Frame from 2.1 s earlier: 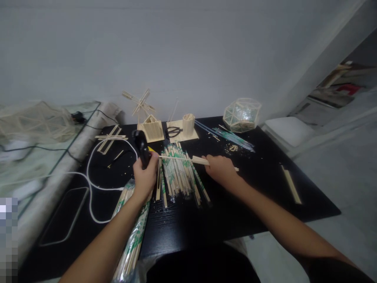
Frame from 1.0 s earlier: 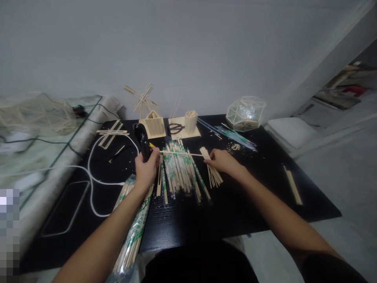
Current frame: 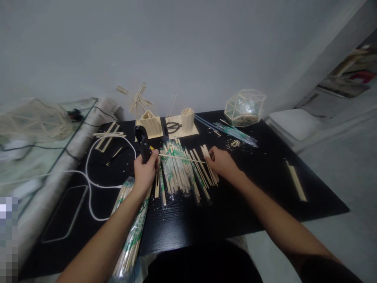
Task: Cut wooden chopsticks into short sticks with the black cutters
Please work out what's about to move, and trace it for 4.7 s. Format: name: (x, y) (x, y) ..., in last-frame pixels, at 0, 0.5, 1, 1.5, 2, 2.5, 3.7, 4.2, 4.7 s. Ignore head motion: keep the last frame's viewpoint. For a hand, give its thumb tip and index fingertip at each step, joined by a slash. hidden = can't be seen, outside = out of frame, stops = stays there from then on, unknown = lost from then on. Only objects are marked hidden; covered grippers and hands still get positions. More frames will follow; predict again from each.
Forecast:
black cutters: (143, 143) (144, 143) (147, 144) (141, 143) (161, 149) (173, 156) (172, 159) (180, 160) (182, 160)
bare wooden chopstick: (182, 159) (183, 160) (183, 160) (183, 155) (195, 151) (206, 175) (193, 177) (199, 174) (200, 175)
left hand: (159, 150)/(156, 155) (159, 151)/(158, 155) (160, 152)/(159, 155) (157, 150)/(155, 155) (170, 157)/(166, 167) (174, 162)/(170, 165) (177, 164)/(176, 165) (177, 166)/(175, 162) (179, 168)/(175, 165)
right hand: (206, 156)/(210, 155) (205, 157)/(208, 160) (207, 156)/(208, 157) (199, 161)/(196, 155) (212, 143)/(210, 144) (200, 156)/(197, 157) (183, 166)/(181, 162) (190, 162)/(189, 160) (191, 163)/(192, 160)

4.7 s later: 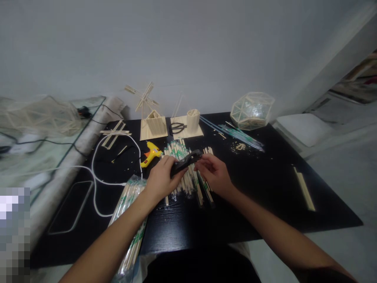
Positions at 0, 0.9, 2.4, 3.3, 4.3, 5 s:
bare wooden chopstick: (204, 177) (205, 176) (206, 177) (206, 177) (206, 177) (211, 186)
left hand: (184, 168)/(179, 166) (184, 166)/(177, 170) (184, 168)/(178, 169) (185, 168)/(176, 173) (185, 169)/(177, 171) (184, 172)/(180, 171)
right hand: (196, 164)/(196, 162) (195, 163)/(196, 164) (196, 164)/(199, 172) (196, 163)/(196, 169) (196, 165)/(198, 171) (196, 169)/(196, 175)

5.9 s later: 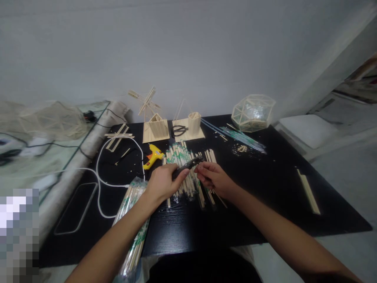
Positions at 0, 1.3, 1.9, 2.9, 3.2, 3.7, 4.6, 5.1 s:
black cutters: (189, 165) (188, 169) (187, 168) (186, 165) (180, 158) (182, 158) (178, 157) (183, 159)
bare wooden chopstick: (212, 187) (217, 203) (228, 191) (266, 146) (207, 159) (189, 158) (190, 158) (192, 161)
bare wooden chopstick: hidden hidden hidden hidden hidden (212, 168) (198, 156) (194, 161)
right hand: (197, 167)/(197, 174) (197, 177)/(197, 168) (195, 168)/(198, 167) (253, 116)/(252, 116) (215, 143)/(219, 146) (204, 155)/(206, 151) (195, 153)/(200, 152) (195, 156)/(199, 154)

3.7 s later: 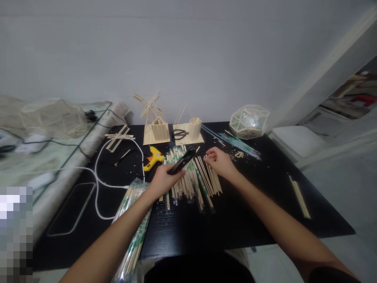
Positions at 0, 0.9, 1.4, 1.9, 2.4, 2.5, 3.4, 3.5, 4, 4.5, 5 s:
black cutters: (183, 161) (179, 159) (184, 162) (185, 160) (169, 143) (158, 137) (210, 147) (209, 147) (206, 147) (206, 145) (204, 143)
bare wooden chopstick: (190, 161) (191, 161) (193, 164) (191, 167) (213, 156) (216, 155) (211, 161) stops
bare wooden chopstick: (211, 171) (198, 159) (195, 164) (193, 168) (214, 157) (217, 156) (212, 162) stops
left hand: (184, 171)/(178, 176) (186, 171)/(177, 177) (190, 176)/(180, 183) (192, 175)/(186, 183) (182, 160)/(179, 166) (174, 155)/(170, 159) (218, 159)/(213, 155) (218, 160)/(213, 156) (217, 159)/(211, 157) (214, 157)/(209, 155) (204, 154)/(201, 150)
right hand: (203, 159)/(206, 155) (196, 156)/(200, 156) (196, 159)/(200, 157) (205, 160)/(204, 145) (207, 162)/(202, 163) (210, 162)/(205, 162) (207, 170)/(205, 173) (207, 171)/(206, 175) (207, 171)/(204, 175) (209, 163)/(205, 163) (210, 163)/(205, 165)

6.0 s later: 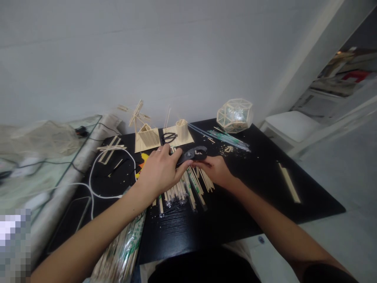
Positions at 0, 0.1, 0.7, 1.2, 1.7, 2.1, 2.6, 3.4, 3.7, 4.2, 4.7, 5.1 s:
black cutters: (191, 155) (191, 155) (191, 155) (191, 155) (191, 154) (172, 152) (179, 165) (178, 168) (179, 167) (181, 171) (182, 177) (180, 172)
bare wooden chopstick: (198, 158) (198, 158) (198, 158) (197, 159) (197, 159) (206, 175) hidden hidden hidden hidden hidden hidden
bare wooden chopstick: (196, 157) (196, 157) (196, 158) (195, 158) (195, 158) (190, 164) (203, 191) (197, 185) (197, 184) (200, 190) (201, 197) (200, 194)
left hand: (190, 162)/(180, 156) (189, 162)/(179, 156) (190, 163)/(178, 158) (189, 164)/(176, 161) (189, 163)/(174, 160) (170, 156)/(162, 169) (176, 171)/(167, 183) (177, 172)/(169, 182) (177, 173)/(170, 180) (177, 177)/(173, 179) (176, 182)/(175, 181) (177, 175)/(171, 183)
right hand: (194, 163)/(192, 164) (194, 163)/(192, 164) (194, 163)/(192, 165) (194, 163)/(191, 166) (193, 163)/(191, 165) (197, 164)/(198, 160) (193, 167)/(197, 168) (183, 170)/(186, 175) (183, 170)/(187, 176) (184, 174)/(187, 180) (187, 179)/(189, 187) (185, 175)/(187, 180)

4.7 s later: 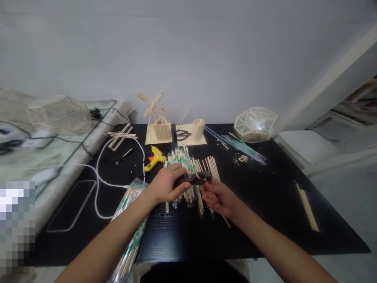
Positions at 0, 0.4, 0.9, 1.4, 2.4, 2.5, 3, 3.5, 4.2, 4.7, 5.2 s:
black cutters: (195, 178) (193, 173) (195, 178) (195, 172) (181, 153) (182, 153) (181, 152) (182, 153) stops
bare wooden chopstick: (217, 205) (215, 201) (219, 217) (230, 208) hidden hidden hidden hidden hidden hidden hidden
left hand: (190, 184)/(186, 181) (191, 176)/(182, 183) (194, 180)/(182, 191) (190, 175)/(177, 186) (177, 158)/(172, 176) stops
right hand: (204, 183)/(204, 191) (201, 178)/(200, 183) (201, 186)/(199, 173) (208, 178)/(206, 162) (209, 156)/(211, 153) (203, 158)/(203, 155) (200, 163)/(199, 162) (204, 169)/(202, 169) (204, 169)/(202, 160) stops

